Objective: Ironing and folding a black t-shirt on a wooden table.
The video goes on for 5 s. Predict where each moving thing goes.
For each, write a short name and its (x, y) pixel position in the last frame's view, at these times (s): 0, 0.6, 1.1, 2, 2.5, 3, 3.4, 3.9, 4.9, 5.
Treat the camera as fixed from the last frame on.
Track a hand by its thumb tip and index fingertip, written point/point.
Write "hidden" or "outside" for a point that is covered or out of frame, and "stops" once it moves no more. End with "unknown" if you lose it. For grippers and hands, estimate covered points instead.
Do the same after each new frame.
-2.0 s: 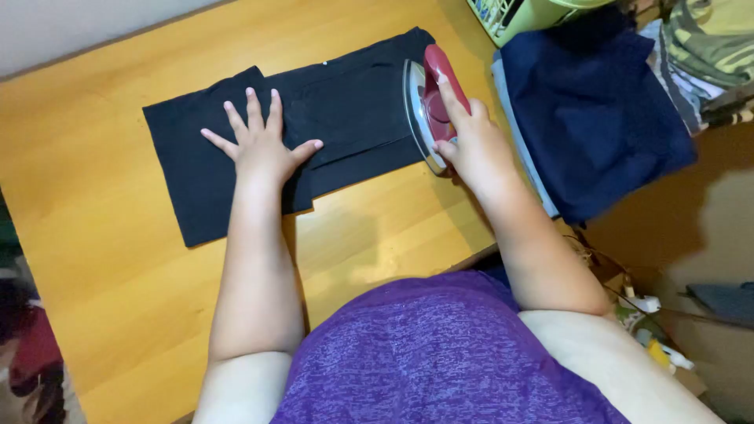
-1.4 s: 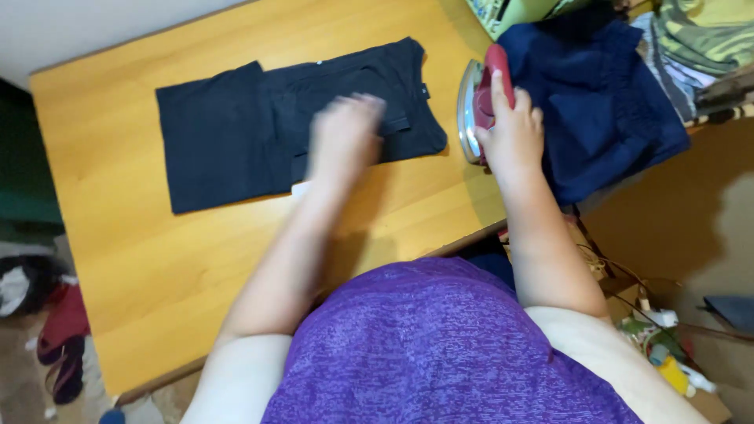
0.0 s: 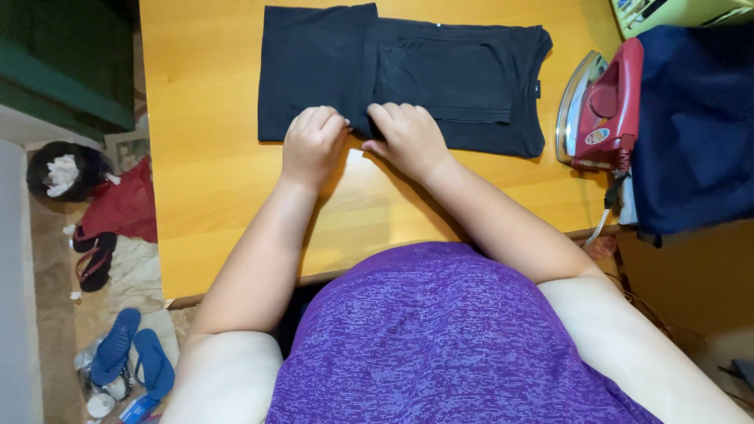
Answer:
black t-shirt: (398, 84) (397, 80) (398, 82) (405, 86) (402, 80) (397, 78) (391, 86) (403, 108) (395, 98) (397, 96)
left hand: (347, 123)/(340, 127) (338, 130)/(341, 117) (332, 128)/(335, 124) (336, 11)/(334, 10) outside (432, 114)/(407, 47) (408, 228)/(428, 179) (419, 229)/(416, 220) (311, 45)/(307, 48) (326, 60)/(303, 35)
right hand: (365, 148)/(372, 115) (382, 121)/(380, 119) (380, 126)/(371, 115) (363, 12)/(373, 4) (374, 11)/outside (508, 79)/(526, 72) (513, 152)/(498, 134) (520, 209)/(506, 195) (417, 33)/(425, 3) (426, 30)/(429, 4)

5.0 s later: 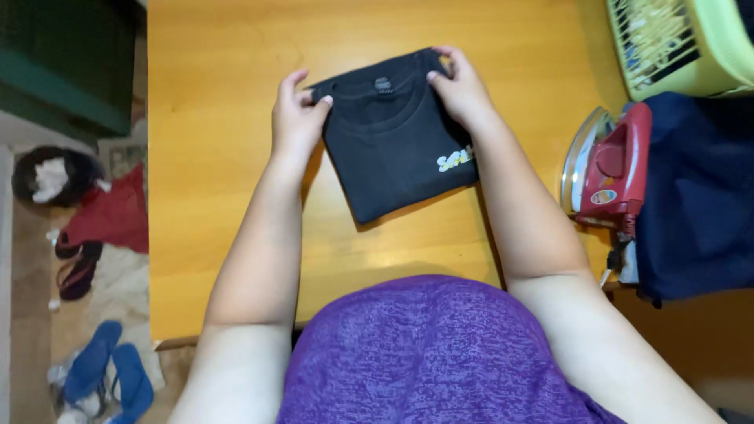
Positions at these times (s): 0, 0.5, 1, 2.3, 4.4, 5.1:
black t-shirt: (396, 137) (391, 125) (405, 115) (415, 130) (589, 193) (437, 136)
red clothes iron: (607, 165) (607, 165) (607, 165) (607, 165) (596, 164) (581, 148)
left hand: (327, 99)/(305, 74) (317, 86)/(299, 63) (406, 129)/(382, 89) (370, 154)/(345, 165) outside (432, 167)/(417, 104)
right hand: (429, 75)/(433, 49) (437, 60)/(453, 33) (400, 100)/(421, 64) (471, 127)/(471, 133) (597, 150)/(652, 125) (565, 181)/(628, 123)

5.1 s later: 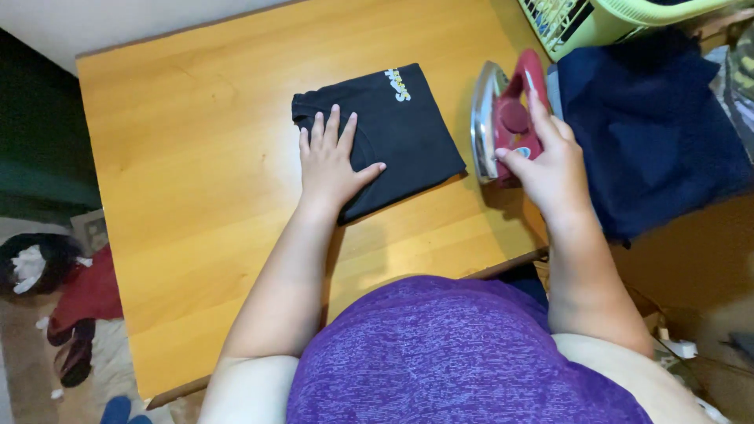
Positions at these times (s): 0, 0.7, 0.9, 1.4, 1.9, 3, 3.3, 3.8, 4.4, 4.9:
red clothes iron: (509, 121) (422, 96) (434, 136) (403, 93) (405, 147) (398, 146) (367, 81) (401, 158) (367, 84) (386, 164)
left hand: (381, 171)/(353, 116) (367, 157)/(341, 110) (366, 155)/(340, 108) (369, 159)/(342, 108) (349, 141)/(332, 106) (301, 126)/(292, 109) (302, 128)/(293, 111) (300, 131)/(292, 109) stops
right hand: (500, 154)/(536, 90) (422, 136)/(430, 70) (432, 179)/(439, 114) (407, 129)/(423, 46) (411, 194)/(412, 120) (401, 187)/(402, 115) (370, 118)/(369, 40) (403, 199)/(400, 130) (371, 121)/(372, 49) (389, 207)/(386, 138)

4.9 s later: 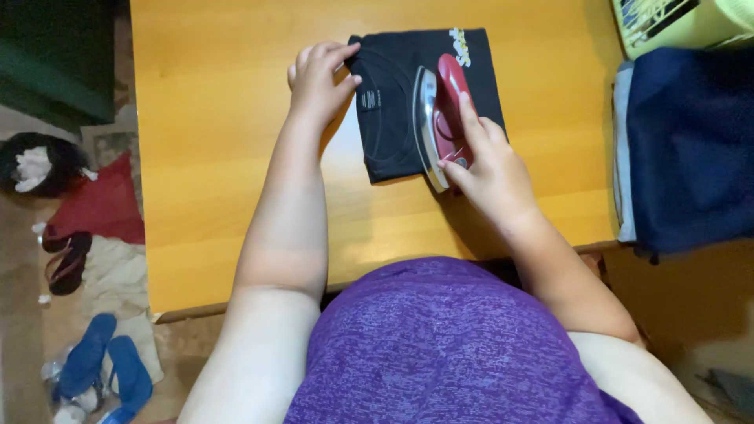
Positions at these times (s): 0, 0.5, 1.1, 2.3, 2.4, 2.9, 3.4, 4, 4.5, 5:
red clothes iron: (442, 122) (402, 59) (400, 76) (379, 56) (379, 80) (377, 84) (376, 131) (388, 56) (398, 129) (398, 41)
left hand: (356, 79)/(354, 46) (361, 83)/(358, 48) (360, 82)/(342, 33) (348, 72)/(350, 41) (340, 70)/(350, 45) (328, 70)/(348, 44) (347, 63)/(343, 43) (359, 72)/(343, 31) (356, 73)/(361, 49) (367, 80)/(357, 50)
right hand: (440, 165)/(460, 90) (401, 104)/(418, 20) (400, 116)/(416, 36) (380, 99)/(391, 13) (382, 123)/(391, 41) (376, 128)/(392, 48) (383, 175)/(389, 102) (388, 90)/(406, 11) (393, 171)/(413, 101) (392, 78)/outside

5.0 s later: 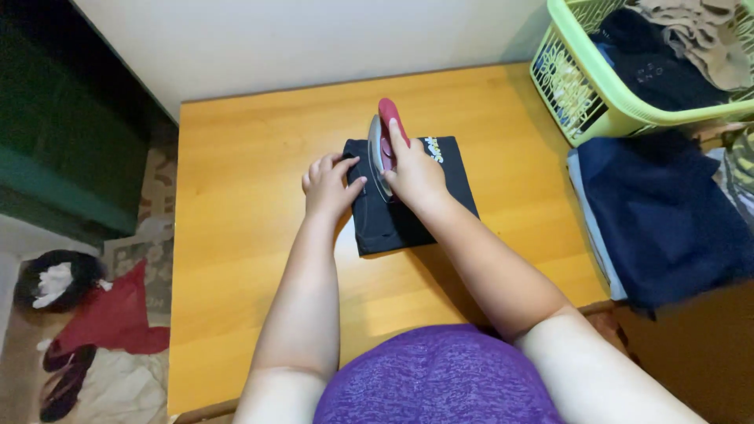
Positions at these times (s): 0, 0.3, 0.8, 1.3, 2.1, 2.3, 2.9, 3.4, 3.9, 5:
black t-shirt: (410, 193) (412, 192) (411, 191) (411, 191) (408, 182) (406, 184) (400, 177) (403, 182) (403, 190) (400, 185)
red clothes iron: (388, 151) (397, 192) (393, 161) (407, 196) (407, 171) (419, 202) (410, 131) (436, 191) (420, 138) (444, 156)
left hand: (365, 180)/(356, 158) (363, 183)/(362, 161) (362, 182)/(358, 161) (374, 188)/(358, 163) (369, 185)/(350, 156) (376, 180)/(364, 150) (393, 189)/(380, 154) (407, 195)/(391, 159) (402, 201)/(393, 164) (399, 201)/(393, 163)
right hand: (386, 177)/(396, 119) (396, 228)/(406, 170) (390, 189)/(402, 130) (407, 233)/(417, 174) (407, 206)/(413, 148) (418, 236)/(430, 177) (412, 165)/(416, 104) (438, 226)/(446, 166) (422, 170)/(426, 109) (447, 191)/(459, 129)

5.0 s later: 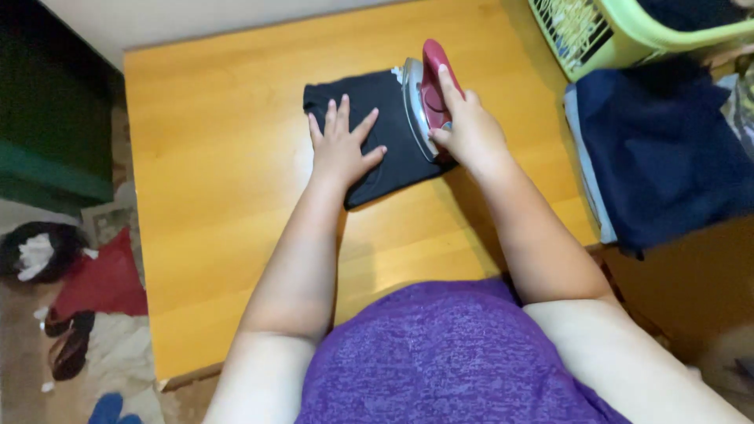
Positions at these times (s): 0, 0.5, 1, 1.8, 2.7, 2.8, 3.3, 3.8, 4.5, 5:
red clothes iron: (429, 100) (434, 116) (432, 96) (422, 78) (394, 86) (388, 77) (408, 147) (387, 77) (398, 141) (380, 89)
left hand: (383, 153)/(375, 111) (384, 157)/(375, 112) (386, 158)/(375, 112) (384, 161)/(375, 115) (364, 131)/(359, 101) (362, 129)/(355, 100) (360, 133)/(352, 103) (360, 137)/(352, 106) (313, 120)/(307, 95) (313, 124)/(307, 103)
right hand: (432, 139)/(445, 68) (435, 152)/(450, 81) (429, 129)/(449, 57) (417, 109)/(441, 35) (400, 121)/(403, 47) (393, 104)/(395, 35) (411, 188)/(413, 119) (390, 111)/(392, 39) (400, 180)/(403, 108) (379, 125)/(384, 54)

